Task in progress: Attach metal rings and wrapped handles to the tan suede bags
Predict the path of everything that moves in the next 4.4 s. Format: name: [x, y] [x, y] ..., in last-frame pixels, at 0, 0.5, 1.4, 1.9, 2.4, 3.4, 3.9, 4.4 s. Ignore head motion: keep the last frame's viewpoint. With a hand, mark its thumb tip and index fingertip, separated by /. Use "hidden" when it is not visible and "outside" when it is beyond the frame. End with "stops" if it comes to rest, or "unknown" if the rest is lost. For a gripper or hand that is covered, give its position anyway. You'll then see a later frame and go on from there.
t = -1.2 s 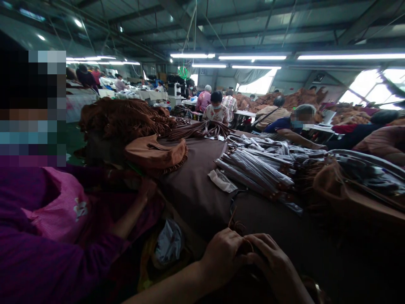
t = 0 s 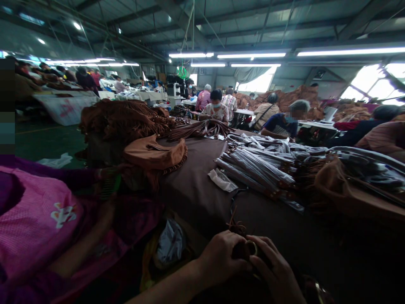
tan suede bag with metal rings: [250, 284] [250, 286] [250, 286] [249, 286] [250, 292] [246, 291] [247, 282] [228, 251]
left hand: [253, 271]/[251, 251] [254, 273]/[248, 248] [254, 271]/[249, 249] [251, 276]/[249, 252] [250, 280]/[246, 243] [250, 276]/[246, 249] [250, 276]/[245, 252] [187, 197]/[196, 200]
right hand: [251, 254]/[247, 240] [249, 259]/[253, 244] [252, 259]/[253, 245] [259, 256]/[249, 242] [251, 270]/[243, 252] [250, 262]/[245, 248] [251, 265]/[247, 252] unknown

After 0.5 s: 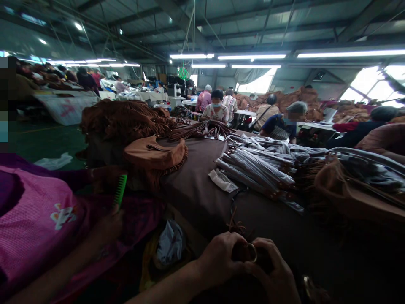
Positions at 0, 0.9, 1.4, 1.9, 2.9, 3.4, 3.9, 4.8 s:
tan suede bag with metal rings: [250, 285] [250, 285] [249, 285] [250, 292] [245, 291] [247, 282] [228, 250] [240, 258]
left hand: [253, 272]/[248, 248] [254, 271]/[249, 249] [251, 276]/[249, 252] [250, 279]/[246, 243] [250, 275]/[246, 248] [250, 275]/[245, 252] [188, 196]/[196, 200] [131, 175]/[147, 184]
right hand: [249, 259]/[253, 244] [252, 259]/[253, 245] [259, 256]/[249, 242] [251, 269]/[243, 251] [250, 262]/[245, 248] [251, 265]/[247, 252] unknown

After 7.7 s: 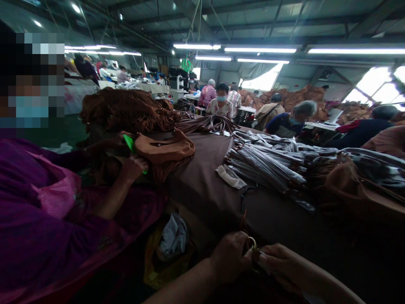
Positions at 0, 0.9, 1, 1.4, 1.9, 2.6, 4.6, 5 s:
tan suede bag with metal rings: [253, 285] [251, 292] [252, 292] [253, 293] outside [241, 301] outside outside
brown handle in white wrapping: hidden [296, 293] [297, 295] [295, 295] outside [274, 299] hidden outside
left hand: [249, 253]/[249, 249] [264, 278]/[253, 249] [265, 283]/[254, 251] [266, 281]/[255, 252] outside/[257, 278] [249, 247]/[249, 267] [259, 294]/[253, 283] [262, 302]/[255, 290]

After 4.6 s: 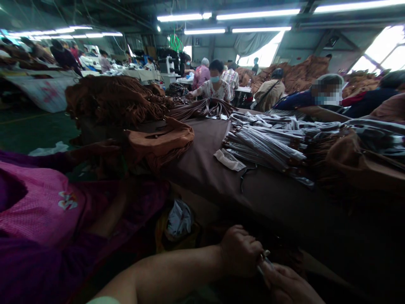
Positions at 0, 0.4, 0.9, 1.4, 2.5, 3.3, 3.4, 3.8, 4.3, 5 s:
tan suede bag with metal rings: [244, 279] [244, 285] [246, 285] [246, 286] [274, 285] [279, 291] [293, 303] [295, 286] [298, 272] [302, 267]
brown handle in white wrapping: hidden [283, 288] [286, 281] [291, 283] [305, 271] [305, 215] [291, 186] [282, 215] [282, 209] [294, 214]
left hand: [259, 263]/[253, 254] [262, 268]/[255, 259] [260, 256]/[253, 251] [260, 269]/[255, 255] [260, 243]/[260, 219] [272, 210]/[266, 220] [269, 194]/[260, 204] [267, 210]/[260, 217] [275, 207]/[264, 213] [283, 221]/[275, 211]

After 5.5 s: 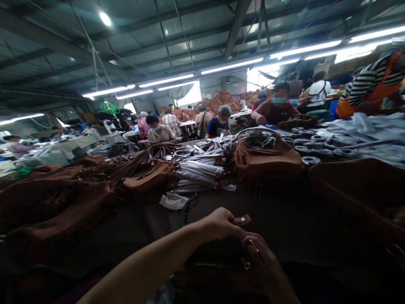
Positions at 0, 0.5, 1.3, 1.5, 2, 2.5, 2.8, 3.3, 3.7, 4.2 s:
brown handle in white wrapping: [209, 230] [211, 243] [205, 247] [206, 247] [206, 249] [209, 236] [206, 239] [205, 251] [206, 255] [201, 253]
left hand: [250, 237]/[238, 238] [246, 246]/[241, 249] [247, 254]/[239, 254] [247, 253]/[240, 254] [246, 255]/[239, 254] [243, 227]/[238, 237] [243, 242]/[238, 241] [245, 258]/[240, 253] [245, 259]/[241, 253] [245, 242]/[235, 252]
right hand: [250, 246]/[242, 238] [246, 257]/[239, 244] [242, 254]/[238, 245] [243, 253]/[239, 242] [242, 260]/[239, 248] [244, 256]/[242, 245] [243, 256]/[241, 243] [241, 259]/[239, 245] [243, 261]/[239, 248] [242, 261]/[241, 252]

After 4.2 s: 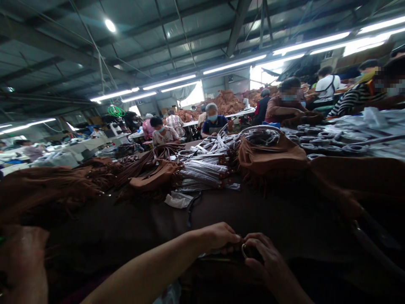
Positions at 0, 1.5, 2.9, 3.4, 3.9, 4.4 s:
tan suede bag with metal rings: [218, 279] [221, 277] [217, 277] [218, 283] [222, 283] [222, 270]
brown handle in white wrapping: [206, 249] [210, 239] [206, 244] [205, 247] [205, 244] [208, 244]
left hand: [249, 239]/[239, 249] [247, 263]/[236, 259] [246, 260]/[235, 260] [245, 271]/[232, 269] [249, 264]/[245, 260] [249, 246]/[242, 243]
right hand: [246, 257]/[245, 249] [249, 275]/[244, 262] [244, 276]/[246, 265] [247, 280]/[244, 271] [249, 271]/[248, 253] [241, 251]/[240, 243]

